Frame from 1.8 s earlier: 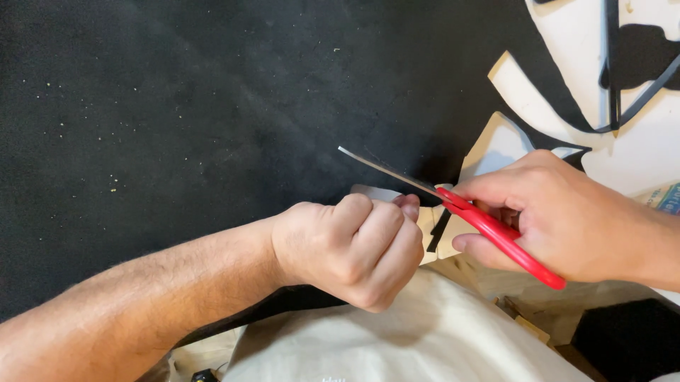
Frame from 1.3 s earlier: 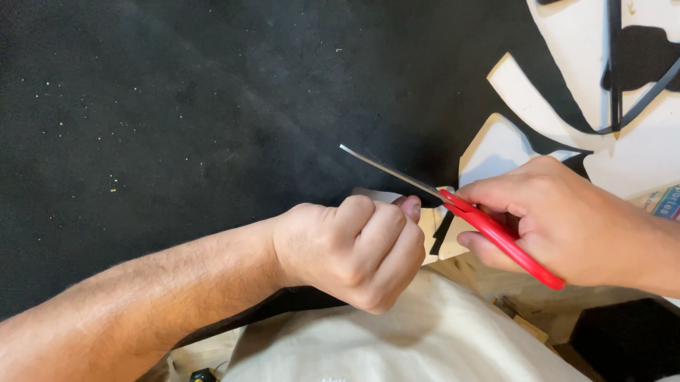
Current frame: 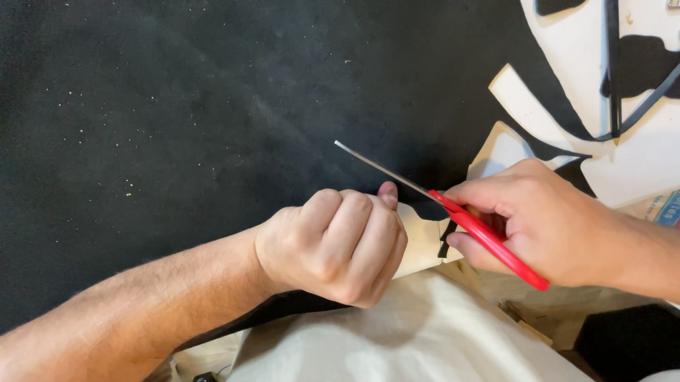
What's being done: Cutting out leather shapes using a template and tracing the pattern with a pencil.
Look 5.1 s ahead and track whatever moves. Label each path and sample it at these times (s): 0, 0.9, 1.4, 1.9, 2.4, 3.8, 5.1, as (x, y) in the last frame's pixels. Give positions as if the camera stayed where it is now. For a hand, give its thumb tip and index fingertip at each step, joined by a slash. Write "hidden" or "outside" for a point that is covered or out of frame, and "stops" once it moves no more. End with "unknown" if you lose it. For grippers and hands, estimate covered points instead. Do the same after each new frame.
red-handled scissors: (446, 205) (439, 204) (440, 216) (420, 215) (417, 211) (398, 226) (394, 227)
large black leather sheet: (250, 138) (247, 138) (249, 137) (241, 106) (226, 106) (239, 119) (214, 143)
left hand: (386, 180)/(374, 210) (388, 182)/(376, 221) (394, 191)/(383, 214) (391, 195)/(394, 180) (390, 194)/(397, 183) (387, 215)/(398, 204) (370, 223)/(378, 230)
right hand: (460, 248)/(450, 226) (446, 249)/(439, 234) (441, 254)/(430, 240) (425, 260)/(422, 262) (415, 260)/(421, 259) (383, 275)/(388, 272) (377, 252)/(358, 266)

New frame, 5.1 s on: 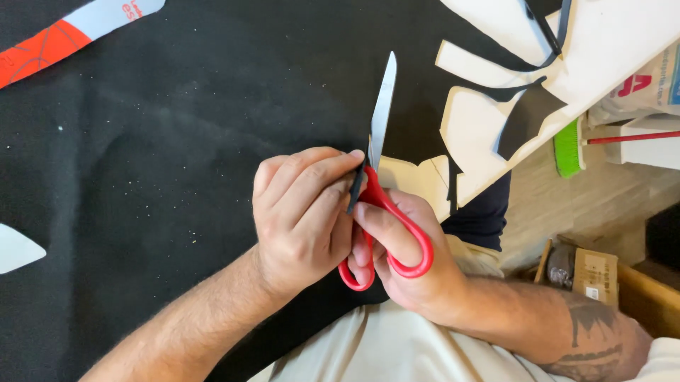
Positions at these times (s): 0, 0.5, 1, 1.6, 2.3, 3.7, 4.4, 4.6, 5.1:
red-handled scissors: (373, 186) (373, 171) (376, 150) (375, 141) (522, 247) (498, 98) (501, 86) (503, 85) (489, 76)
large black leather sheet: (207, 164) (203, 168) (203, 167) (199, 179) (213, 190) (234, 128) (254, 123) stops
left hand: (347, 186)/(354, 188) (348, 188)/(351, 188) (346, 191)/(351, 188) (345, 195)/(348, 196) (356, 202)/(355, 205) (455, 152)/(446, 155) (445, 147)/(441, 144) (444, 148)/(441, 143) (450, 148)/(447, 137)
right hand: (366, 210)/(358, 228) (370, 189)/(361, 217) (379, 165)/(370, 200) (382, 145)/(367, 192) (540, 292)/(505, 276) (508, 152)/(516, 129) (519, 123)/(523, 112) (519, 119)/(535, 108) (514, 125)/(507, 105)

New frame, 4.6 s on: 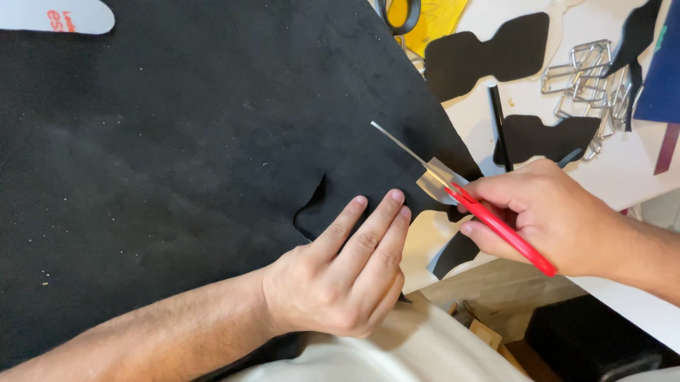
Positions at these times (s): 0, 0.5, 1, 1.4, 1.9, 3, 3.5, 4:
red-handled scissors: (460, 195) (450, 181) (451, 181) (451, 180) (444, 169) (444, 153) (477, 131) (483, 130)
left hand: (395, 253)/(393, 244) (400, 255)/(400, 241) (397, 252)/(400, 237) (397, 248)/(398, 238) (396, 252)/(397, 239) (396, 257)/(400, 243) (394, 250)/(399, 239) (417, 315)/(427, 238)
right hand: (467, 233)/(482, 227) (461, 236)/(459, 213) (462, 221)/(461, 209) (462, 224)/(456, 207) (455, 210)/(455, 198) (456, 192)/(482, 179) (537, 150)/(501, 137) (536, 147)/(503, 136)

